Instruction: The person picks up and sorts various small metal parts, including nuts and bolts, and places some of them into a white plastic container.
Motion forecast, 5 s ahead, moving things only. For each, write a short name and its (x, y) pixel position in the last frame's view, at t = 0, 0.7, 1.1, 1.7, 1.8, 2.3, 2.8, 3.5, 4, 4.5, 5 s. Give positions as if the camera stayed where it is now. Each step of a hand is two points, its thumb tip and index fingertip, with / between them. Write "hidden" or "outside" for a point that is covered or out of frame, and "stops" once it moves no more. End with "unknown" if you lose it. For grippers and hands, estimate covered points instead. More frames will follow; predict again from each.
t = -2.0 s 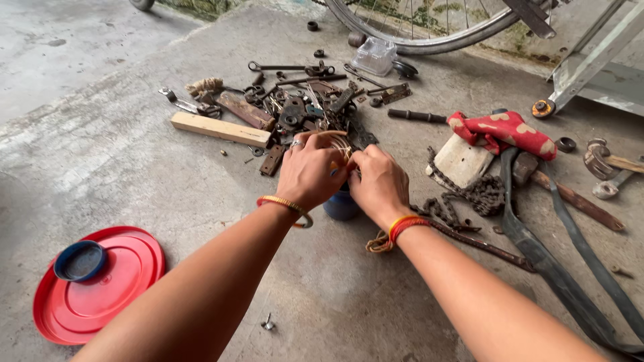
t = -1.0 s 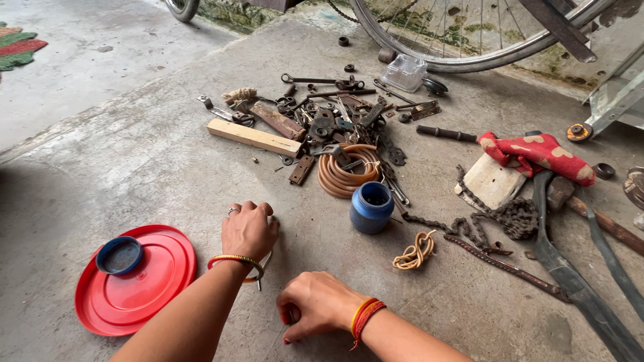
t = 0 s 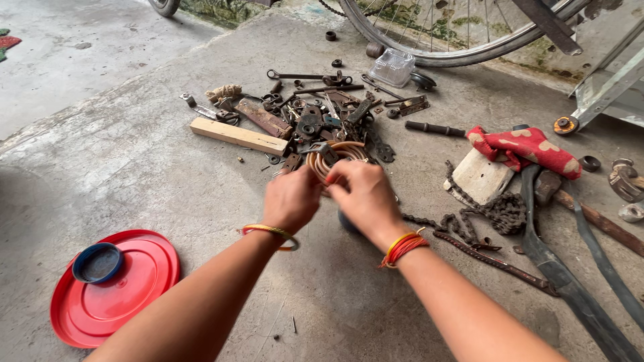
left hand: (317, 179)/(316, 180) (287, 198)/(285, 194) (259, 258)/(251, 251) (269, 336)/(269, 312) (272, 337)/(270, 315) (271, 347)/(274, 330) (281, 324)/(277, 313) (282, 312)/(272, 296) (335, 185)/(325, 182) (344, 186)/(334, 182) (229, 309)/(216, 283)
right hand: (334, 183)/(330, 181) (309, 226)/(305, 222) (298, 311)/(292, 302) (301, 325)/(294, 322) (300, 325)/(294, 321) (298, 326)/(295, 315) (304, 300)/(303, 294) (310, 286)/(311, 279) (351, 184)/(354, 183) (362, 190)/(361, 186) (262, 278)/(255, 273)

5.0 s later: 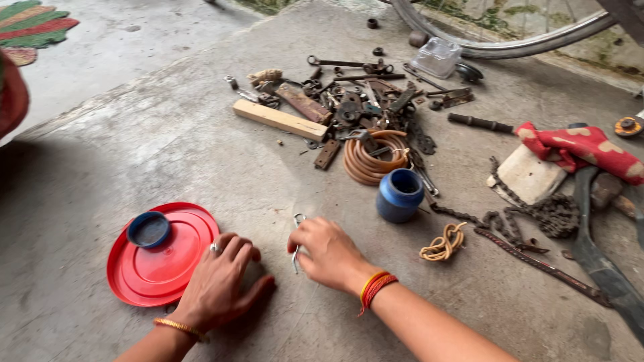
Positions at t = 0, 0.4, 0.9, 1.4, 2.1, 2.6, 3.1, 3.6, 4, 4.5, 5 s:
left hand: (269, 280)/(258, 255) (259, 288)/(253, 273) (290, 241)/(288, 235) (382, 160)/(370, 158) (344, 187)/(336, 185) (243, 246)/(240, 242) (196, 281)/(197, 274) (174, 321)/(167, 303) (173, 318)/(174, 298) (218, 267)/(219, 257) (337, 182)/(332, 173)
right hand: (301, 255)/(294, 250) (285, 278)/(277, 274) (303, 250)/(298, 240) (385, 174)/(382, 167) (377, 195)/(373, 193) (263, 266)/(258, 262) (213, 299)/(214, 286) (205, 298)/(208, 287) (205, 297)/(211, 289) (233, 259)/(242, 251) (345, 171)/(351, 166)

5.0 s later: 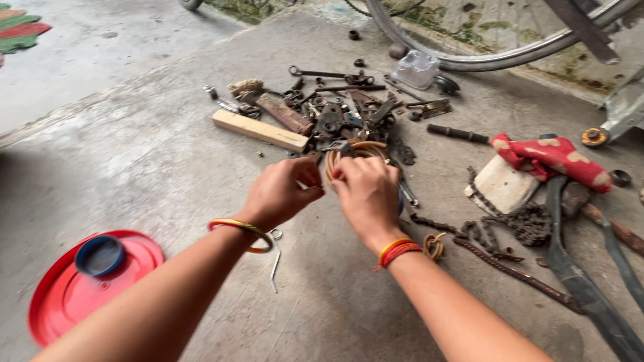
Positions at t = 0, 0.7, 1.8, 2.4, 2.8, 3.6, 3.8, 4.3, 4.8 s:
blue plastic jar: (399, 204) (386, 212) (294, 195) (242, 178) (245, 174) stops
rusty hinge with holes: (312, 159) (312, 159) (312, 159) (312, 159) (312, 159) (305, 174) (306, 176) (305, 151) (257, 144)
left hand: (322, 192)/(318, 181) (382, 196)/(387, 187) (290, 169)/(290, 186) (215, 150)/(230, 178) (279, 143)/(280, 133) (300, 181)/(293, 174) (300, 189)/(295, 179) (290, 144)/(289, 144) (236, 161)/(236, 160)
right hand: (331, 180)/(336, 175) (393, 193)/(391, 181) (291, 194)/(294, 176) (238, 180)/(238, 160) (273, 165)/(279, 146) (316, 174)/(306, 169) (313, 173)/(305, 167) (315, 149)/(310, 145) (262, 141)/(267, 133)

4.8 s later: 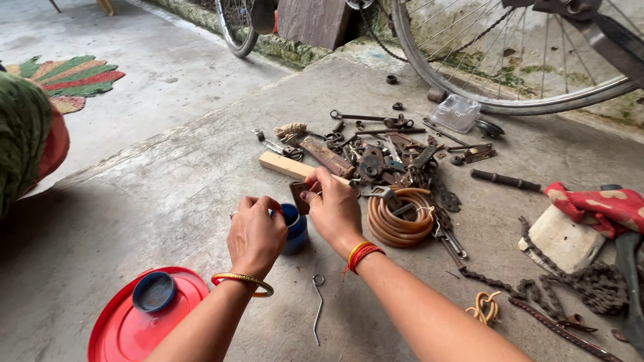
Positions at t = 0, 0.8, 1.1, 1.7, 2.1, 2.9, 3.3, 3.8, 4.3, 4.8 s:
rusty hinge with holes: (301, 196) (351, 294) stops
left hand: (279, 211)/(278, 209) (320, 215)/(324, 209) (337, 229)/(336, 214) (332, 222)/(332, 211) (334, 223)/(335, 214) (283, 202)/(284, 195) (271, 213)/(272, 204) (339, 206)/(336, 193) (335, 210)/(333, 189) (337, 231)/(339, 223)
right hand: (305, 192)/(310, 184) (336, 259)/(338, 254) (352, 224)/(343, 213) (346, 215)/(338, 206) (348, 213)/(346, 212) (304, 198)/(297, 190) (291, 202)/(282, 197) (350, 209)/(340, 195) (349, 218)/(338, 190) (354, 235)/(346, 220)

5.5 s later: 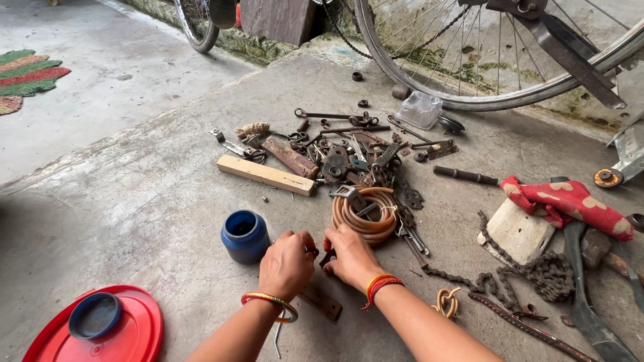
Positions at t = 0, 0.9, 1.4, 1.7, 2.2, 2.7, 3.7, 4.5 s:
left hand: (311, 255)/(311, 250) (220, 228)/(222, 217) (228, 229)/(231, 222) (228, 230)/(232, 222) (252, 206)/(252, 201) (259, 205)/(261, 205) (250, 203)/(250, 213) (226, 194)/(243, 204)
right hand: (327, 267)/(330, 249) (243, 220)/(244, 213) (254, 216)/(246, 214) (271, 213)/(257, 208) (288, 218)/(269, 206) (281, 218)/(268, 208) (295, 220)/(281, 201) (248, 207)/(242, 201)

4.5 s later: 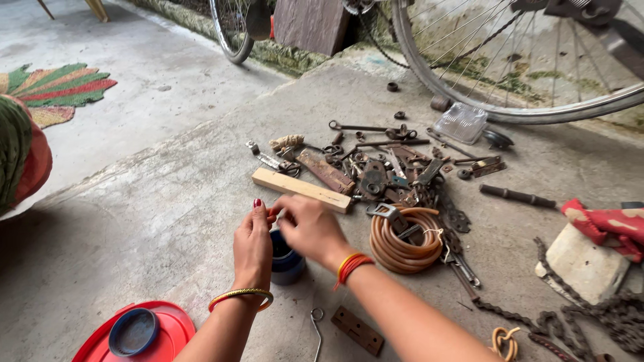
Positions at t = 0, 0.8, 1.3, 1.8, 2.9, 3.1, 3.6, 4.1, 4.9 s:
coiled orange hose: (406, 239) (406, 239) (406, 239) (406, 239) (406, 239) (406, 239) (406, 239) (402, 230) (403, 301)
left hand: (259, 204)/(274, 214) (291, 200)/(295, 197) (304, 201)/(303, 197) (304, 196)/(300, 193) (304, 191)/(295, 188) (287, 206)/(280, 205) (273, 240)/(272, 232) (352, 250)/(348, 242) (379, 282)/(390, 259)
right hand: (282, 219)/(275, 212) (338, 234)/(324, 225) (337, 221)/(326, 216) (331, 219)/(320, 203) (324, 205)/(317, 201) (291, 205)/(284, 200) (283, 235)/(276, 229) (374, 249)/(379, 225) (418, 281)/(409, 267)

